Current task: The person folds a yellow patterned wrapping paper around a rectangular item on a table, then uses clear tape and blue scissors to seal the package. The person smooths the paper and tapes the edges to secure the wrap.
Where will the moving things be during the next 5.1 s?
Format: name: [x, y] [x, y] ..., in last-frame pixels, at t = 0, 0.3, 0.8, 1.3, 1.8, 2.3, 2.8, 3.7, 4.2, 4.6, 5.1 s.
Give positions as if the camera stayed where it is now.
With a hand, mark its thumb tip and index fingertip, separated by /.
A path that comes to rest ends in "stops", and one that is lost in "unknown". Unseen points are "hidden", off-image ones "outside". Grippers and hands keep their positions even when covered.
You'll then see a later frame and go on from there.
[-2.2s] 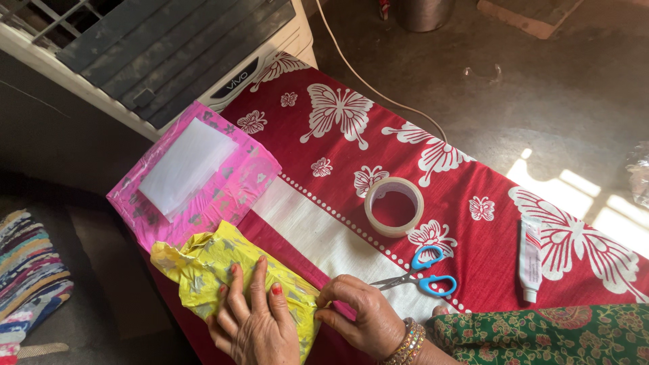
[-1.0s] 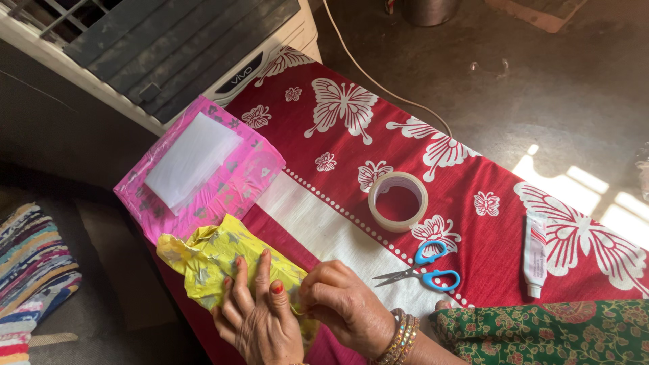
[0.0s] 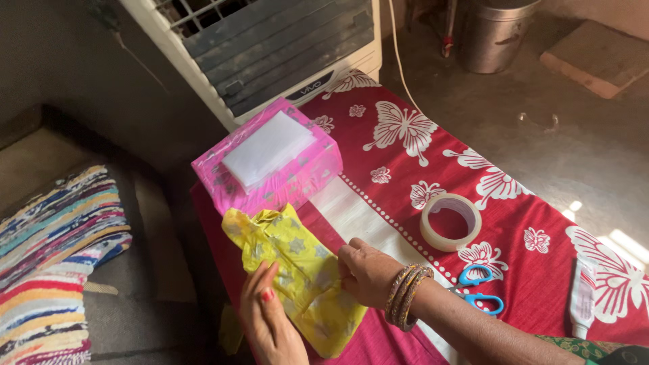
left hand: [270, 295]/[275, 271] [360, 332]/[340, 305] [357, 321]/[332, 289] [329, 320]/[332, 287] [318, 310]/[304, 273] [335, 297]/[350, 262] [336, 293]/[342, 253] [330, 296]/[348, 263] stops
right hand: [346, 283]/[347, 274] [347, 282]/[347, 273] [348, 283]/[354, 265] [343, 295]/[340, 267] [343, 296]/[341, 274] [341, 297]/[345, 274] [337, 296]/[341, 272] [335, 295]/[340, 263] [450, 190]/[447, 183] [461, 225]/[462, 213] [409, 247]/[405, 238]

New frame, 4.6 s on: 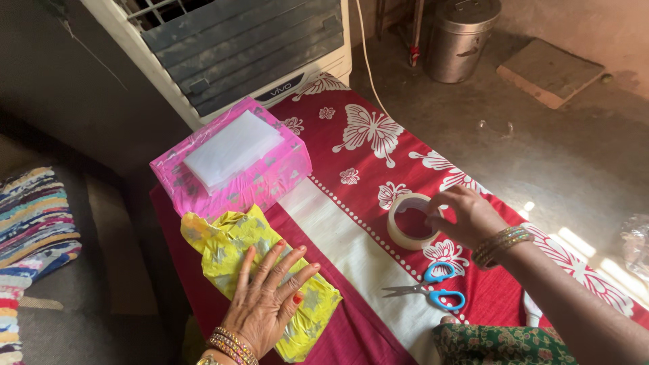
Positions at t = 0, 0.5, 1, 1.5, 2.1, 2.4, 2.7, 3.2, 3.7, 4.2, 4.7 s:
roll of clear tape: [414, 221] [414, 221] [414, 221] [414, 221] [414, 221] [414, 221] [417, 224] [370, 270] [360, 289] [353, 301] [357, 301]
left hand: [302, 292]/[317, 261] [302, 293]/[319, 263] [302, 294]/[319, 264] [303, 292]/[321, 261] [303, 337]/[298, 300] [304, 322]/[305, 290] [314, 325]/[303, 284] [319, 316]/[312, 300] [329, 311]/[326, 293] [339, 310]/[332, 288] [334, 305]/[328, 298]
right hand: [430, 223]/[431, 212] [379, 246]/[375, 237] [411, 258]/[399, 214] [332, 331]/[300, 306] [323, 330]/[304, 311] [354, 290]/[328, 279] [443, 247]/[421, 224] [397, 280]/[384, 268] [385, 308]/[376, 297] [368, 328]/[361, 316] [363, 336]/[364, 323]

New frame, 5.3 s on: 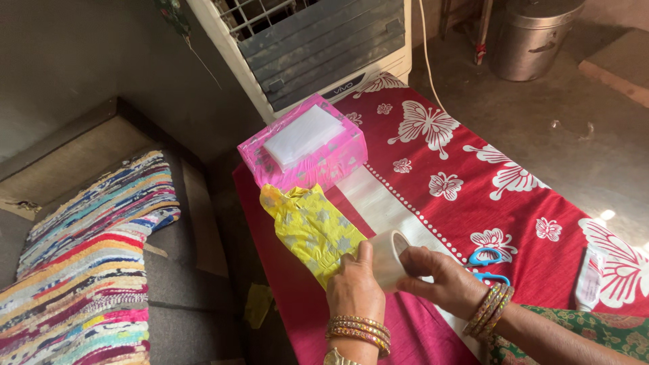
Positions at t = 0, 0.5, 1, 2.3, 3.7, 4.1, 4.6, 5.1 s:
roll of clear tape: [390, 260] [392, 260] [393, 261] [396, 261] [411, 231] [411, 235] [409, 241] [399, 231]
left hand: [365, 269]/[366, 249] [369, 261]/[368, 249] [365, 265]/[363, 252] [379, 261]/[363, 252] [369, 280]/[361, 258] [372, 270]/[365, 257] [368, 277]/[362, 260] [391, 263]/[371, 251]
right hand: [401, 287]/[397, 274] [405, 277]/[398, 268] [399, 290]/[394, 269] [399, 278]/[394, 257] [442, 232]/[414, 217] [439, 231]/[413, 224] [438, 226]/[425, 231] [422, 249]/[406, 225]

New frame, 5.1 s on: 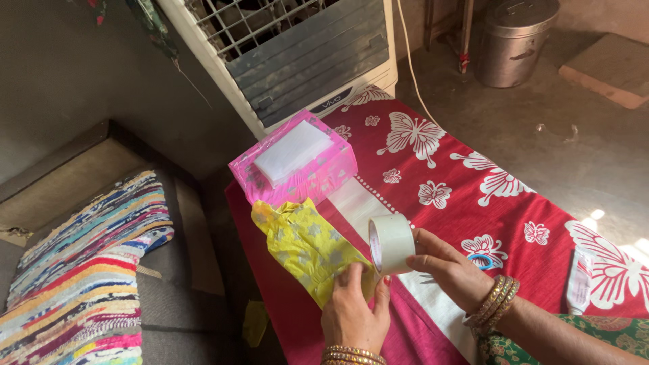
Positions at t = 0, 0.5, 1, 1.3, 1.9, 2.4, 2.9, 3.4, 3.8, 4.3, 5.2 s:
roll of clear tape: [391, 244] [409, 289] [407, 319] [404, 321] [407, 321] [400, 315] [399, 313] [396, 313] [391, 319] stops
left hand: [384, 276]/[364, 265] [402, 318]/[374, 276] [363, 300]/[360, 265] [366, 291]/[357, 256] [389, 314]/[354, 257] [359, 313]/[353, 262] [372, 309]/[357, 258] [372, 315]/[356, 256] [376, 302]/[356, 258] [382, 308]/[358, 258] [373, 309]/[357, 258]
right hand: [415, 261]/[399, 238] [424, 297]/[415, 283] [423, 335]/[409, 314] [420, 337]/[410, 314] [422, 332]/[412, 312] [429, 336]/[414, 316] [422, 309]/[410, 300] [422, 323]/[414, 310] [401, 322]/[385, 316] [402, 321]/[382, 322] [394, 324]/[385, 317]

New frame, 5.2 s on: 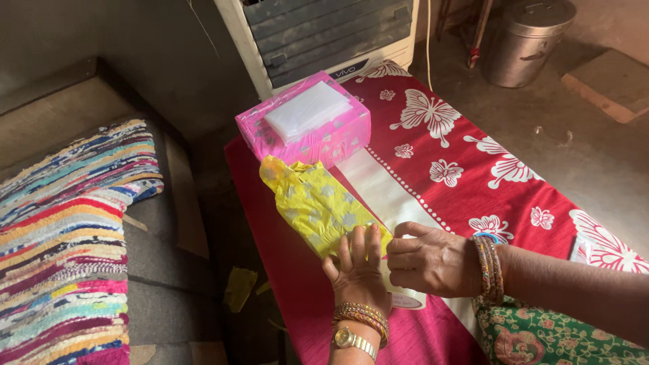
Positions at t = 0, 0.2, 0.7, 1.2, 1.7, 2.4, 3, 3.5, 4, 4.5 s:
roll of clear tape: [403, 285] [401, 286] [402, 285] [402, 281] [411, 288] [414, 293] [422, 305] stops
left hand: [378, 278]/[371, 225] [384, 271]/[370, 225] [378, 277]/[370, 227] [391, 288]/[368, 223] [404, 276]/[373, 227] [419, 289]/[375, 226] [423, 292]/[379, 227] [415, 285]/[377, 229] [419, 293]/[378, 228] [411, 285]/[380, 233]
right hand: [410, 288]/[401, 280] [403, 290]/[394, 286] [435, 243]/[429, 228] [415, 299]/[417, 254] [428, 275]/[414, 252] [426, 274]/[400, 258] [419, 286]/[402, 268] [409, 291]/[396, 279] stops

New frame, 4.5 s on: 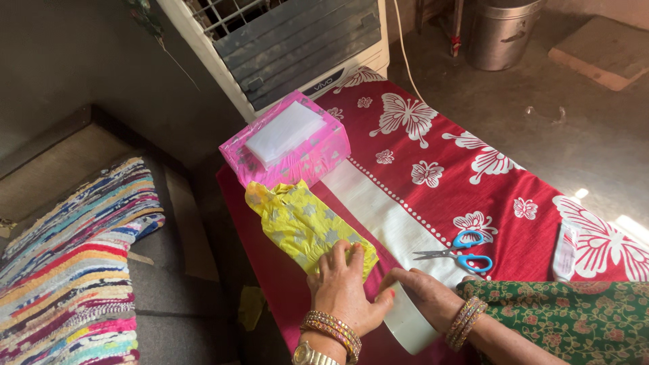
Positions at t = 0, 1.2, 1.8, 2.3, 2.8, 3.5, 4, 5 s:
roll of clear tape: [408, 317] [404, 307] [412, 313] [411, 319] [414, 319] [410, 316] [403, 316] [417, 329]
left hand: [389, 295]/[356, 247] [350, 282]/[341, 245] [402, 295]/[398, 291] [398, 297]/[395, 296] [399, 302]/[394, 296] [387, 306]/[380, 300] [384, 308]/[386, 302] [403, 320]/[400, 312]
right hand: [399, 299]/[384, 288] [393, 289]/[387, 278] [403, 288]/[392, 275] [402, 290]/[392, 280] [401, 290]/[393, 281] [404, 290]/[391, 282] [414, 293]/[393, 282] [427, 313]/[427, 303]

